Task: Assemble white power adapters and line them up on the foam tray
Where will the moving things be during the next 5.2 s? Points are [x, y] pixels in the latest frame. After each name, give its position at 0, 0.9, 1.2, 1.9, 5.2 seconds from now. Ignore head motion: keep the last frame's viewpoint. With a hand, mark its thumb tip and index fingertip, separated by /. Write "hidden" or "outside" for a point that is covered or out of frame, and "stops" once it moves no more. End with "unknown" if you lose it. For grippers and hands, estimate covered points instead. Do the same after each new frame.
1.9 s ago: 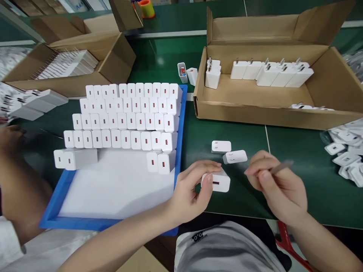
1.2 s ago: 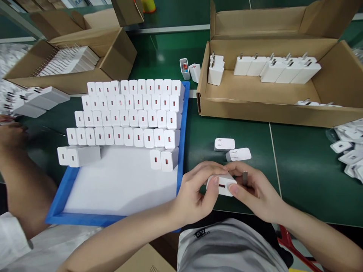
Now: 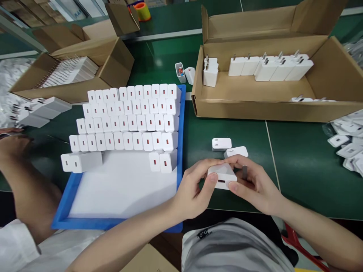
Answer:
white power adapter: [222, 177] [225, 178] [225, 189] [132, 173] [205, 178]
metal tweezers: [244, 173] [245, 173] [250, 188] hidden hidden
left hand: [217, 175]/[227, 166] [222, 176]/[232, 170] [229, 199]/[238, 178] [128, 176]/[128, 163] [212, 183]/[199, 166]
right hand: [226, 182]/[224, 171] [230, 182]/[227, 173] [231, 196]/[223, 177] [233, 196]/[224, 183] unknown

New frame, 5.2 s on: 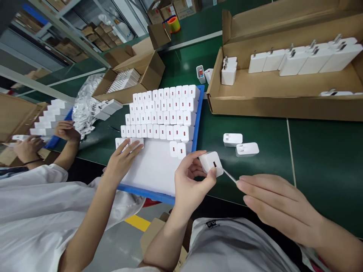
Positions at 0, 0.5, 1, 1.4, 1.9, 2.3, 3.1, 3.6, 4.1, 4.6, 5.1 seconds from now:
white power adapter: [212, 164] [159, 150] [166, 151] [166, 150] stops
metal tweezers: hidden hidden hidden hidden [286, 151] [274, 156] stops
white power adapter: hidden hidden hidden hidden [305, 38] [293, 50] [282, 78] [253, 130] [226, 176] [180, 164] [161, 163]
white power adapter: hidden hidden hidden hidden hidden hidden [282, 75] [251, 124] stops
left hand: [216, 169]/[208, 154] [158, 151]/[150, 146] [165, 151]/[170, 145] [160, 149]/[165, 147] [229, 173]/[239, 173] [224, 165]/[233, 168] [222, 166]/[232, 165] [225, 172]/[234, 169] [232, 179]/[241, 159] [221, 158]/[236, 158] [216, 161]/[230, 160]

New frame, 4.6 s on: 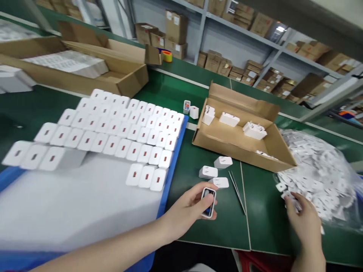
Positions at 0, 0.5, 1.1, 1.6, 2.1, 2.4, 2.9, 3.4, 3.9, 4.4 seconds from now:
white power adapter: [208, 202] [197, 202] [197, 204] [200, 196] [193, 198] [201, 201] [203, 202] [208, 201] [209, 204] [208, 206]
white adapter end cap: hidden hidden [272, 205] [272, 206] [275, 204] [243, 201] [206, 204] [208, 203] [211, 206] [211, 210]
left hand: [215, 194]/[217, 193] [216, 198]/[215, 195] [206, 188]/[215, 189] [205, 186]/[213, 187] [202, 185]/[213, 185] [205, 188]/[213, 188] [205, 186]/[211, 189] [205, 188]/[215, 187] [213, 200]/[218, 191] [220, 218]/[219, 189]
right hand: [285, 196]/[287, 194] [281, 197]/[283, 193] [276, 197]/[279, 196] [272, 206]/[276, 207] [270, 204]/[276, 200] [249, 209]/[250, 198] [209, 214]/[202, 206] [210, 214]/[206, 205] [213, 221]/[220, 208] [220, 227]/[220, 209]

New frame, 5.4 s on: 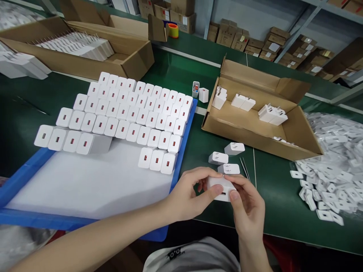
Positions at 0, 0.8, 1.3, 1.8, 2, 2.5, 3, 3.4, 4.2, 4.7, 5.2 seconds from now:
white power adapter: [221, 189] [223, 186] [224, 188] [224, 192] [221, 214] [153, 199] [135, 157] [134, 155] stops
white power adapter: [229, 169] [229, 169] [229, 169] [229, 169] [229, 169] [229, 169] [229, 169] [229, 169] [224, 176] [227, 182] [220, 186]
white adapter end cap: [223, 193] [224, 189] [225, 192] hidden hidden hidden [135, 158] [135, 157] stops
left hand: [223, 187]/[224, 181] [222, 186]/[224, 179] [224, 187]/[225, 180] [229, 202]/[230, 181] [232, 209]/[225, 193] [152, 203]/[149, 182] [138, 154]/[138, 157] [134, 158]/[127, 150] [222, 181]/[230, 176] [223, 176]/[228, 168] [226, 180]/[229, 180]
right hand: [230, 190]/[226, 180] [231, 191]/[228, 178] [233, 191]/[230, 181] [230, 200]/[233, 185] [230, 223]/[230, 204] [218, 225]/[215, 198] [230, 212]/[225, 194] [249, 208]/[245, 195] [291, 177]/[290, 172] [290, 180]/[289, 179] [290, 181]/[290, 179]

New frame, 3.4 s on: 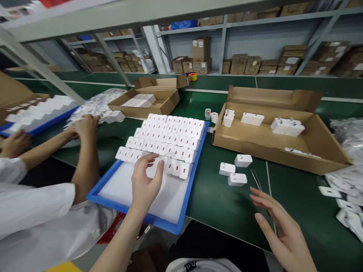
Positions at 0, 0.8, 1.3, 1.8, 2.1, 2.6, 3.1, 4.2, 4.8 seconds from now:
white power adapter: [238, 179] [233, 184] [230, 186] [222, 188] [220, 187] [224, 188] [226, 190] stops
white adapter end cap: hidden [326, 192] [323, 196] [324, 196] [323, 196] [317, 191] [321, 193] [227, 191] [227, 193]
left hand: [163, 161]/[160, 157] [228, 187]/[237, 184] [223, 178]/[231, 173] [222, 179]/[230, 182] [222, 178]/[229, 183] [219, 176]/[229, 182] [224, 182]/[230, 182] [223, 185]/[230, 181] [225, 192]/[232, 182]
right hand: [256, 216]/[251, 201] [323, 195]/[323, 190] [320, 199]/[321, 198] [321, 200]/[324, 198] [321, 200]/[323, 198] [316, 198]/[321, 197] [323, 200]/[324, 192] [225, 201]/[228, 180] [224, 201]/[227, 181]

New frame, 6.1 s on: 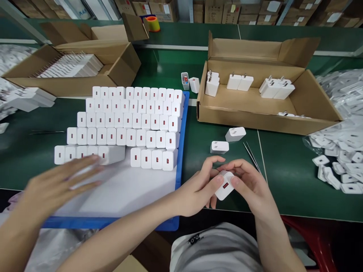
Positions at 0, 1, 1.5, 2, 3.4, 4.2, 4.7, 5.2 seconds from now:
metal tweezers: [252, 157] [252, 157] [252, 157] [250, 155] [235, 177] [256, 159] [256, 169] [256, 169]
white power adapter: [225, 185] [223, 176] [225, 175] [222, 176] [220, 170] [220, 172] [219, 171] [221, 174]
white adapter end cap: [225, 186] [224, 179] [224, 178] [220, 179] [219, 173] [219, 174] [219, 174] [221, 176]
right hand: [230, 176]/[226, 171] [230, 176]/[228, 168] [235, 175]/[233, 166] [253, 159]/[250, 160] [254, 188]/[246, 192] [262, 162]/[260, 161] [225, 172]/[222, 163] [228, 172]/[223, 165]

